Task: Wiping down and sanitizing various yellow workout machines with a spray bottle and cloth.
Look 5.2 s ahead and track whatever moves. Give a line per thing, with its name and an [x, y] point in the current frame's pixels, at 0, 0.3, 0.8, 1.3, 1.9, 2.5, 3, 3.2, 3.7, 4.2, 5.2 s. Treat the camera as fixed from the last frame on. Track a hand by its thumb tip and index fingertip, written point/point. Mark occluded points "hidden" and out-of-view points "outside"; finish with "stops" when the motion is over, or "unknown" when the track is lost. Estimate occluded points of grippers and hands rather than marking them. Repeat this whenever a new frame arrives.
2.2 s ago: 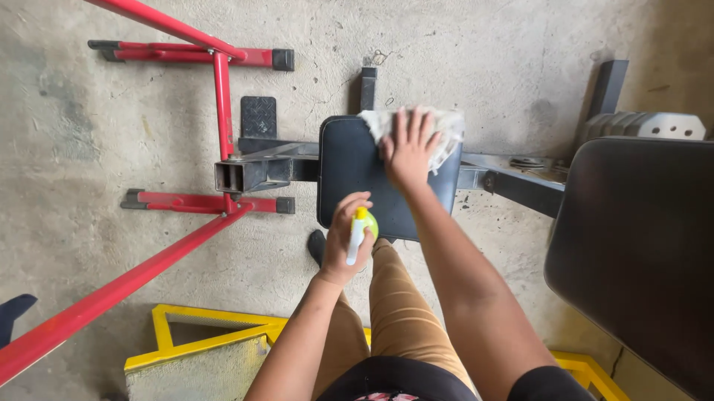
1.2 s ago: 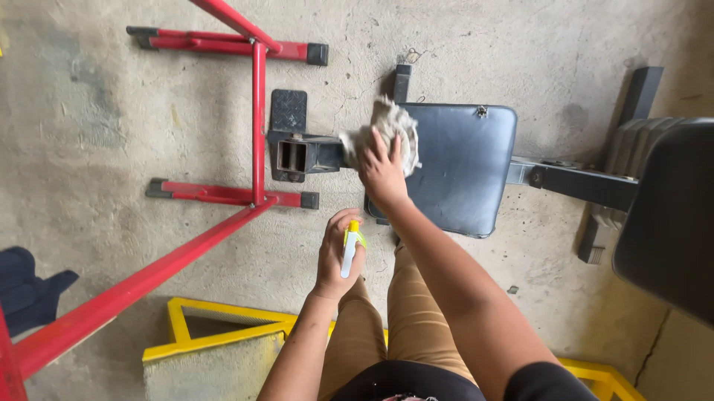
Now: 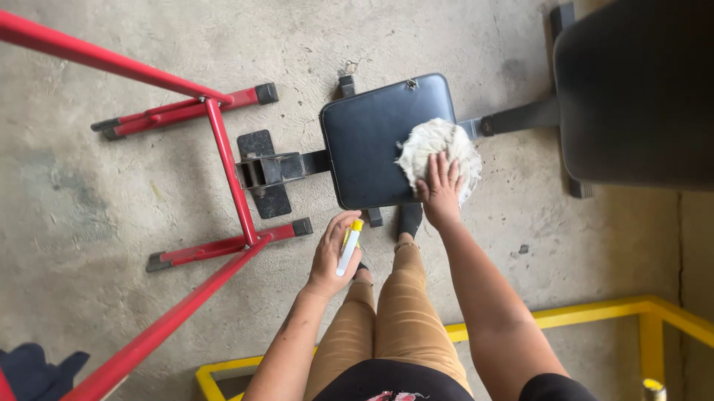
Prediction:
yellow-green spray bottle with white trigger head: [349, 245] [357, 251] [353, 265] [341, 249] [454, 250] [633, 252] [671, 227] [683, 214] [684, 209] [682, 198] [522, 140]
off-white cleaning cloth: [440, 156] [407, 176] [365, 213] [358, 202] [604, 275] outside outside outside outside outside [687, 155]
left hand: [353, 245]/[355, 218] [359, 254]/[357, 224] [367, 264]/[356, 241] [350, 259]/[343, 224] [451, 255]/[491, 233] [652, 267]/outside [687, 240]/outside [700, 226]/outside [700, 221]/outside [696, 212]/outside [521, 152]/[560, 153]
right hand: [418, 180]/[433, 154] [401, 198]/[403, 178] [391, 206]/[370, 216] [389, 212]/[361, 208] [540, 319]/[525, 302] outside outside outside outside outside [663, 124]/[682, 132]

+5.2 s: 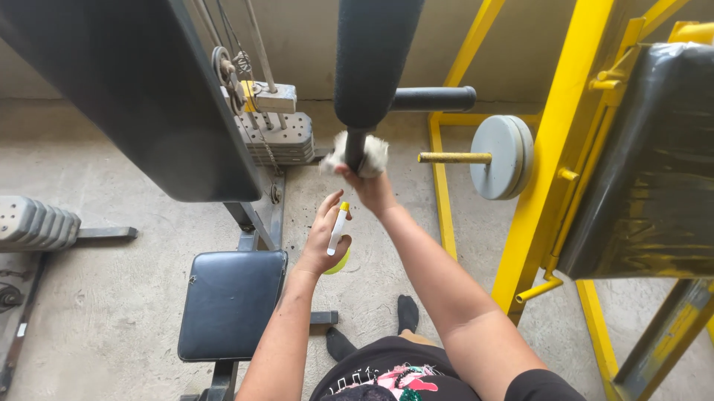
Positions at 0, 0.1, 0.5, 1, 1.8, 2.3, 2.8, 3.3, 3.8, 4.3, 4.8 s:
yellow-green spray bottle with white trigger head: [337, 238] [336, 239] [378, 250] [459, 221] [590, 180] [544, 219] [492, 171] [488, 151] [495, 141] [504, 137] [577, 111]
off-white cleaning cloth: [357, 156] [356, 183] [414, 226] [500, 228] [605, 223] [683, 141] [552, 159] [559, 89] [616, 21] [521, 136] [606, 146]
left hand: [344, 239]/[348, 217] [345, 240]/[348, 219] [387, 256]/[390, 229] [469, 219]/[470, 194] [597, 174]/[594, 152] [551, 220]/[549, 201] [498, 170]/[502, 152] [496, 146]/[503, 129] [500, 138]/[510, 123] [511, 136]/[522, 121] [584, 114]/[604, 100]
right hand: [338, 169]/[343, 155] [337, 193]/[343, 184] [411, 242]/[405, 239] [510, 228]/[499, 222] [619, 228]/[609, 218] [635, 146]/[642, 137] [504, 169]/[529, 148] [524, 99]/[536, 82] [558, 24]/[613, 4] [512, 154]/[517, 134] [641, 144]/[627, 136]

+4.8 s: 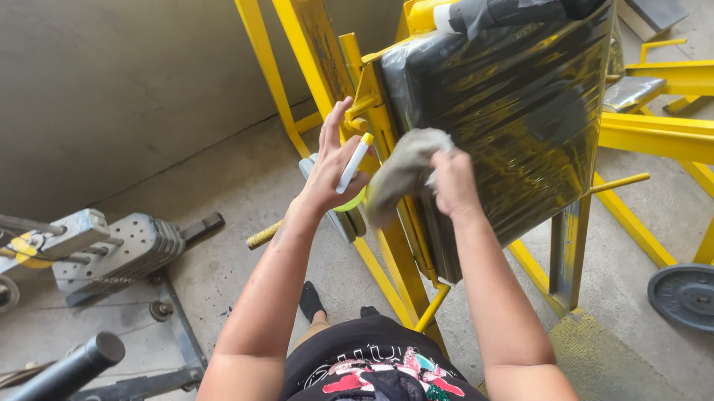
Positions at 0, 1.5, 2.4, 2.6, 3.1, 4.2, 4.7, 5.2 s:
yellow-green spray bottle with white trigger head: [350, 176] [361, 180] [363, 179] [362, 179] [358, 189] [379, 244] [382, 239] [380, 234]
off-white cleaning cloth: [407, 169] [396, 187] [398, 174] [393, 158] [397, 207] [426, 242] [393, 267] [439, 241]
left hand: [359, 172]/[367, 153] [370, 172]/[373, 160] [369, 173]/[373, 160] [366, 172]/[371, 161] [366, 183]/[368, 166] [385, 243]/[391, 228] [388, 237]/[395, 222] [386, 236]/[394, 220]
right hand: [433, 155]/[419, 150] [393, 164]/[385, 165] [408, 190]/[393, 172] [398, 162]/[389, 152] [409, 223]/[393, 202] [426, 265]/[431, 233] [393, 295]/[390, 265] [438, 261]/[455, 240]

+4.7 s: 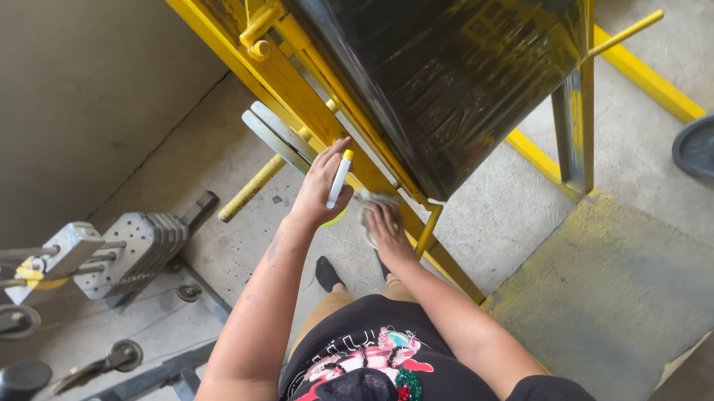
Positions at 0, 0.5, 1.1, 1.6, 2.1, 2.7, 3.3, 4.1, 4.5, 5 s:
yellow-green spray bottle with white trigger head: [336, 189] [335, 185] [337, 189] [304, 195] [290, 208] [266, 239] [279, 255] [305, 219] [280, 251] [281, 252]
off-white cleaning cloth: [376, 212] [405, 175] [404, 237] [354, 172] [314, 61] [247, 72] [295, 191] [334, 137] [281, 133] [254, 133]
left hand: [343, 186]/[346, 168] [341, 184]/[346, 166] [346, 190]/[351, 171] [315, 194]/[321, 170] [294, 201]/[292, 176] [271, 236]/[263, 211] [287, 254]/[280, 227] [309, 205]/[299, 203] [285, 245]/[272, 236] [288, 253]/[276, 233]
right hand: [383, 239]/[372, 211] [408, 197]/[421, 169] [395, 234]/[396, 226] [366, 181]/[359, 163] [305, 133]/[292, 81] [274, 119]/[258, 94] [302, 175]/[302, 190] [369, 152]/[353, 139] [276, 171]/[257, 146] [261, 154]/[246, 131]

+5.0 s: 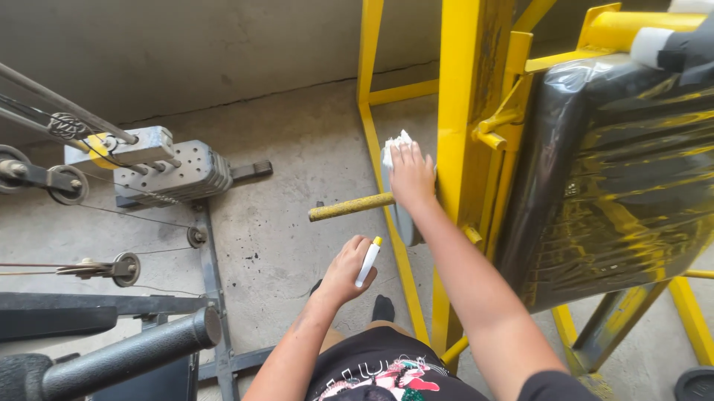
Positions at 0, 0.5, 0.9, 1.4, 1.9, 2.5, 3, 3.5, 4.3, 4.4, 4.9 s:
yellow-green spray bottle with white trigger head: [366, 265] [383, 251] [383, 255] [400, 257] [424, 251] [518, 213] [507, 190] [526, 164] [518, 157] stops
off-white cleaning cloth: [399, 153] [415, 237] [413, 267] [427, 273] [465, 266] [578, 226] [566, 190] [601, 117] [713, 60] [685, 52] [610, 195]
left hand: [371, 270]/[373, 247] [387, 261]/[395, 237] [391, 268]/[402, 244] [407, 267]/[420, 247] [435, 255]/[448, 232] [551, 195]/[537, 180] [524, 184]/[531, 152] [552, 156]/[562, 129] [533, 155]/[553, 136] [536, 154]/[556, 132] [539, 153]/[565, 129]
right hand: [392, 171]/[394, 147] [414, 269]/[407, 248] [446, 260]/[427, 248] [465, 279]/[446, 256] [515, 268]/[491, 243] [524, 213]/[558, 194] [523, 184]/[569, 158] [572, 112]/[605, 88] [631, 83]/[655, 71] [630, 82]/[653, 71] [598, 183]/[633, 182]

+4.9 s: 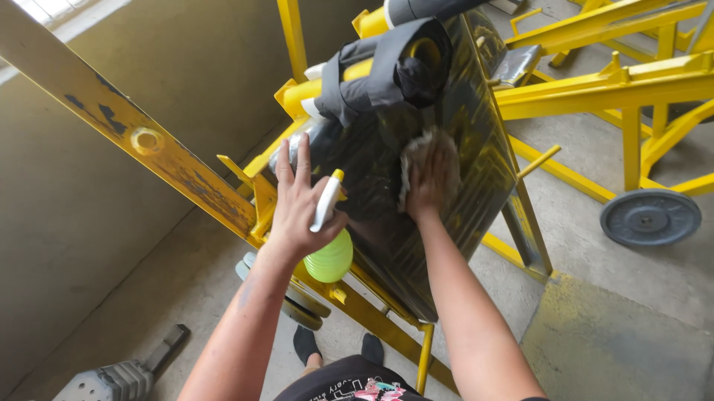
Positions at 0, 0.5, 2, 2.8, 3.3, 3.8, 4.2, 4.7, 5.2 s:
yellow-green spray bottle with white trigger head: [328, 232] [314, 243] [311, 259] [339, 282] [406, 330] [426, 385] outside outside [431, 383]
off-white cleaning cloth: [430, 167] [425, 254] [299, 149] [437, 268] [450, 312] [485, 381] outside [542, 397] [522, 386]
left hand: [340, 219]/[338, 191] [318, 233]/[329, 204] [312, 246]/[308, 218] [347, 270]/[349, 239] [419, 328]/[426, 313] [441, 389]/[443, 365] outside [446, 392]/[433, 375] [438, 377]/[428, 361]
right hand: [415, 167]/[433, 147] [420, 246]/[440, 235] [266, 162]/[281, 166] [425, 267]/[439, 248] [468, 316]/[457, 288] [517, 371]/[493, 335] outside/[559, 388] [556, 383]/[538, 360] [544, 380]/[529, 361]

